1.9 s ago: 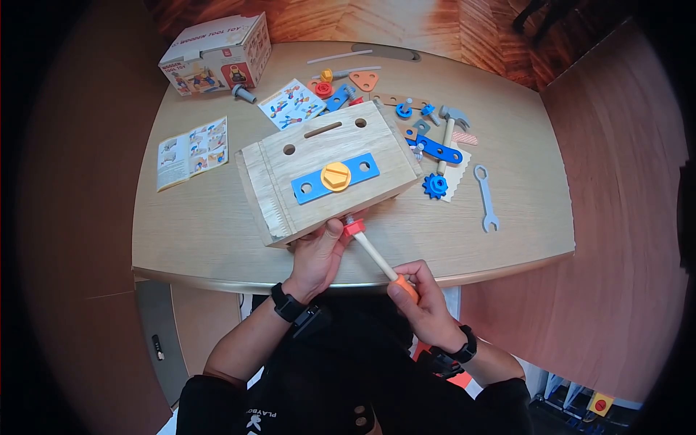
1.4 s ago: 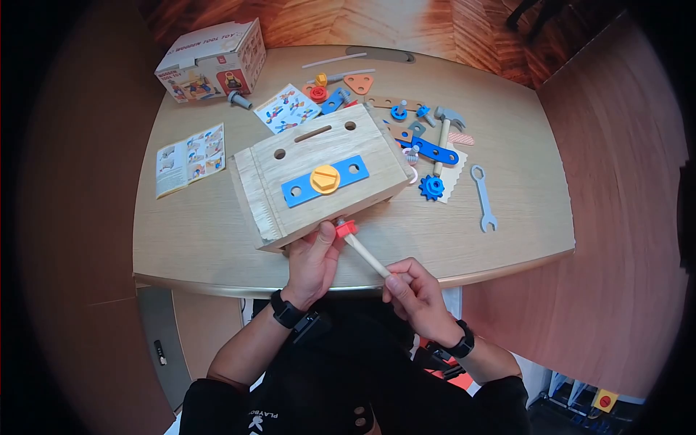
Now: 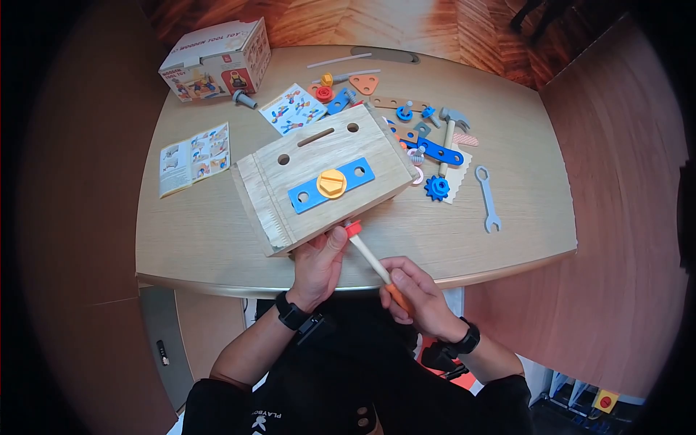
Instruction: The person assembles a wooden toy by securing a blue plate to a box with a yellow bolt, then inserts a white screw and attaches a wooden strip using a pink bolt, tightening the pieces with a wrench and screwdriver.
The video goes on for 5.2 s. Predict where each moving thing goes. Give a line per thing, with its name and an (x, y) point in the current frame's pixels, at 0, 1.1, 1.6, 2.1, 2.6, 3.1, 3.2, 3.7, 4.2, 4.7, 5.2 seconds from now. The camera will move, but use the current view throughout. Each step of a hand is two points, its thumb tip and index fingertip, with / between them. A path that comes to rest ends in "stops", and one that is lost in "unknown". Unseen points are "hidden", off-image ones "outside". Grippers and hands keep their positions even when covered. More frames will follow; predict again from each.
wooden toolbox: (323, 178) (320, 176) (320, 177) (320, 177) (319, 177) (316, 178) (317, 179) (315, 180) (305, 185) stops
orange-handled screwdriver: (381, 271) (378, 268) (375, 261) (377, 271) (372, 264) (373, 268) (375, 268) (423, 228) (428, 202) stops
gray toy wrench: (487, 200) (487, 200) (487, 200) (487, 200) (487, 200) (487, 200) (487, 200) (487, 200) (490, 197) (506, 189) (346, 231)
red bolt: (352, 229) (349, 225) (348, 226) (346, 224) (344, 223) (342, 224) (343, 224) (340, 225) (327, 232) stops
yellow bolt: (332, 184) (329, 183) (329, 183) (329, 183) (328, 184) (325, 184) (325, 184) (320, 185) (304, 192) (315, 189) (319, 193)
left hand: (333, 229)/(331, 205) (328, 226)/(331, 205) (329, 228)/(331, 206) (327, 227)/(330, 206) (325, 226)/(328, 206) (325, 228)/(329, 207) (325, 229)/(328, 207) (325, 232)/(323, 210) (313, 238)/(309, 214) (329, 247)/(314, 212) (327, 258)/(312, 212)
right hand: (392, 275)/(378, 275) (384, 275)/(374, 277) (394, 265)/(375, 269) (387, 269)/(369, 272) (386, 268)/(366, 273) (386, 268)/(360, 267) (390, 266)/(358, 269) (436, 242)/(434, 225) (484, 214)/(498, 197) (502, 204)/(505, 202) (398, 218)/(385, 214)

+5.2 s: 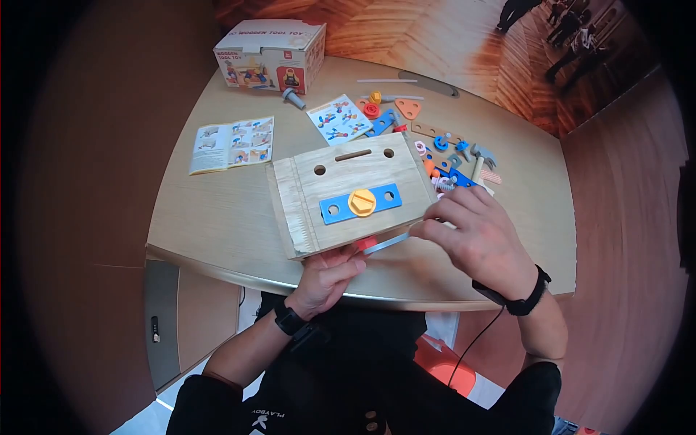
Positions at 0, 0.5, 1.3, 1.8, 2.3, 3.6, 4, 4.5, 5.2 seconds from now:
gray toy wrench: (394, 240) (385, 239) (389, 245) (407, 248) (361, 252) (386, 245) (391, 248) (399, 256) (368, 254)
red bolt: (365, 244) (356, 248) (362, 249) (364, 250) (352, 248) (363, 254) (365, 248) (363, 253) (353, 252)
left hand: (359, 264)/(352, 219) (361, 262)/(351, 221) (353, 261)/(348, 224) (345, 255)/(345, 221) (364, 269)/(359, 224) (361, 262)/(353, 222) (362, 267)/(356, 222) (359, 276)/(356, 222) (361, 271)/(358, 226)
right hand: (439, 237)/(430, 231) (423, 243)/(409, 237) (409, 249)/(415, 242) (443, 257)/(427, 239) (408, 263)/(385, 243) (404, 247)/(413, 243) (411, 250)/(412, 242) (434, 255)/(433, 246) (418, 266)/(396, 244)

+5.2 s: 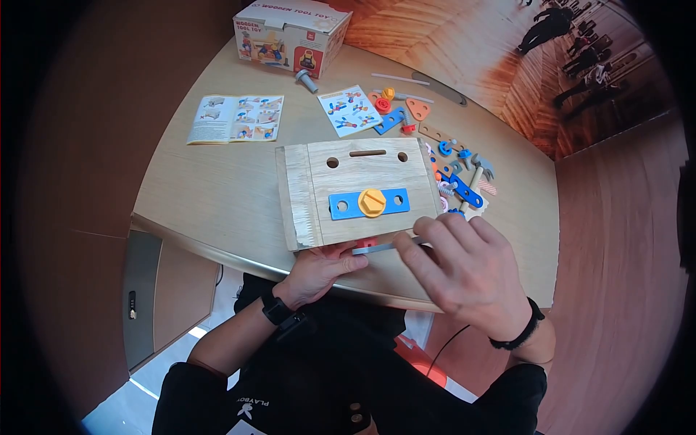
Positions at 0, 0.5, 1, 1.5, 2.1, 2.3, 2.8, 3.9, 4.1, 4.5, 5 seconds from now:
wooden toolbox: (360, 194) (359, 191) (358, 193) (360, 193) (364, 191) (364, 191) (364, 192) (374, 191) stops
gray toy wrench: (384, 247) (379, 244) (375, 240) (412, 238) (400, 239) (403, 237) (406, 246) (502, 235) (496, 228) stops
left hand: (361, 263)/(361, 218) (357, 256)/(357, 230) (365, 259)/(360, 218) (364, 257)/(355, 216) (355, 254)/(350, 210) (349, 252)/(348, 209) (341, 247)/(347, 212) (352, 245)/(354, 212) (347, 248)/(349, 214) (345, 253)/(349, 224) (357, 266)/(364, 226)
right hand: (428, 263)/(411, 240) (365, 279)/(365, 267) (411, 258)/(410, 241) (443, 249)/(432, 240) (420, 241)/(421, 238) (421, 241)/(422, 235) (431, 245)/(428, 237) (504, 250)/(507, 241) (500, 251)/(503, 241) (486, 246)/(492, 234) (459, 244)/(466, 235)

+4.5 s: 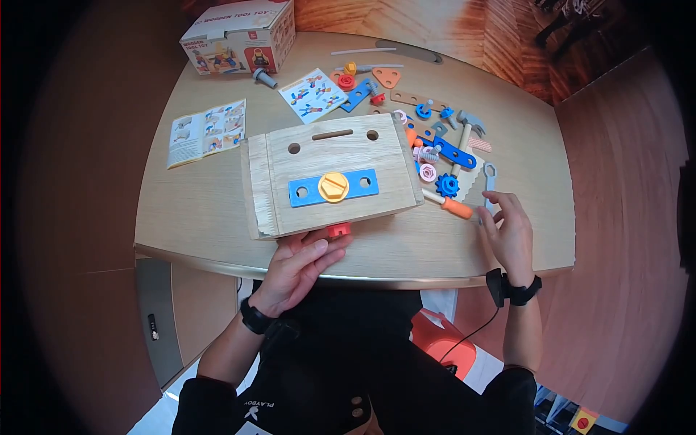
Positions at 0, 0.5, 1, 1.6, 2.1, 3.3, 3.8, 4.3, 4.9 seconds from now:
wooden toolbox: (331, 176) (331, 176) (334, 169) (342, 165) (335, 167) (322, 168) (318, 169) (323, 171) (324, 171)
orange-handled screwdriver: (448, 203) (446, 202) (458, 191) (439, 203) (449, 205) stops
gray toy wrench: (489, 189) (489, 189) (489, 189) (489, 189) (489, 191) (344, 203) (343, 202) (358, 196) (360, 174)
left hand: (320, 244)/(324, 213) (312, 260)/(305, 217) (327, 203)/(319, 173) (325, 202)/(320, 172) (326, 205)/(312, 173) (312, 204)/(310, 173) stops
right hand: (484, 210)/(488, 196) (453, 212)/(460, 201) (469, 215)/(476, 206) (449, 221)/(459, 212) (485, 200)/(497, 196) (373, 247)/(357, 186) (380, 243)/(355, 186) (404, 220)/(363, 181) (429, 181)/(357, 167)

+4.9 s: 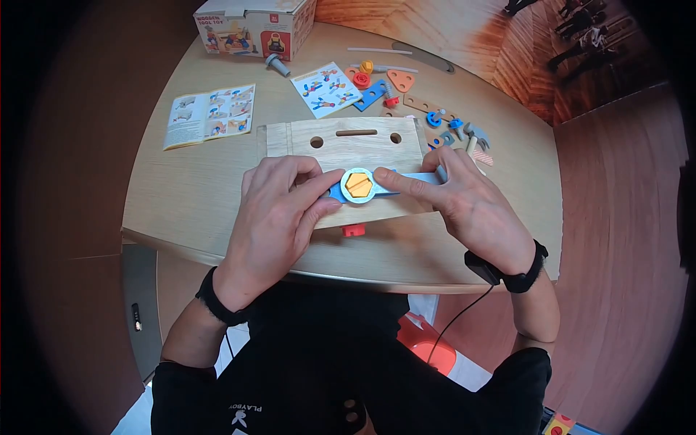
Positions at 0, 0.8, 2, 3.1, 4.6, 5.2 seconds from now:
wooden toolbox: (346, 172) (347, 170) (354, 174) (342, 170) (347, 170) (329, 179)
gray toy wrench: (391, 183) (378, 202) (505, 224) (490, 222) stops
red bolt: (353, 231) (353, 231) (353, 231) (355, 230) (353, 232) (309, 239)
yellow bolt: (358, 185) (358, 186) (357, 186) (359, 183) (356, 188) (322, 195)
left hand: (330, 206)/(335, 175) (328, 202)/(337, 173) (331, 245)/(325, 177) (272, 237)/(260, 176) (292, 232)/(251, 164) (248, 218)/(229, 173)
right hand: (450, 195)/(385, 174) (414, 232)/(381, 191) (505, 233)/(514, 210) (486, 232)/(500, 219) (419, 182)/(425, 135) (396, 215)/(414, 159)

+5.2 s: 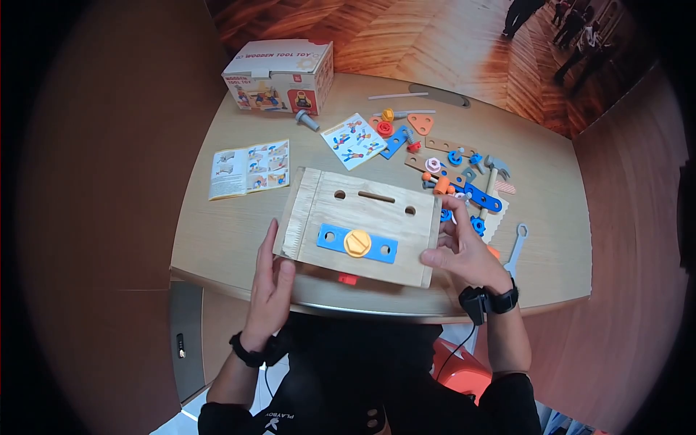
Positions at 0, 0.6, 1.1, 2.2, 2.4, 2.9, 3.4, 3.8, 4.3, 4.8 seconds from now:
wooden toolbox: (361, 228) (332, 244) (354, 234) (358, 238) (366, 252) (362, 249) (369, 250) (367, 237) stops
red bolt: (347, 279) (296, 281) (305, 257) (310, 216) hidden hidden hidden hidden hidden hidden
yellow bolt: (357, 243) (313, 253) (334, 230) (347, 206) (356, 214) (345, 202) (356, 202) hidden hidden hidden
left hand: (294, 264)/(274, 225) (355, 338)/(345, 288) (362, 326)/(356, 276) (295, 296)/(319, 265) (288, 293)/(318, 267) (274, 264)/(313, 254) (292, 260)/(316, 255) (290, 250)/(304, 246) (273, 257)/(303, 247) (253, 297)/(269, 285)
right hand: (420, 256)/(436, 202) (385, 289)/(410, 246) (396, 294)/(411, 235) (407, 297)/(428, 220) (426, 248)/(449, 197) (431, 246)/(437, 212) (437, 259)/(445, 216) (432, 258)/(444, 213) (424, 263)/(446, 208) (420, 268)/(449, 207)

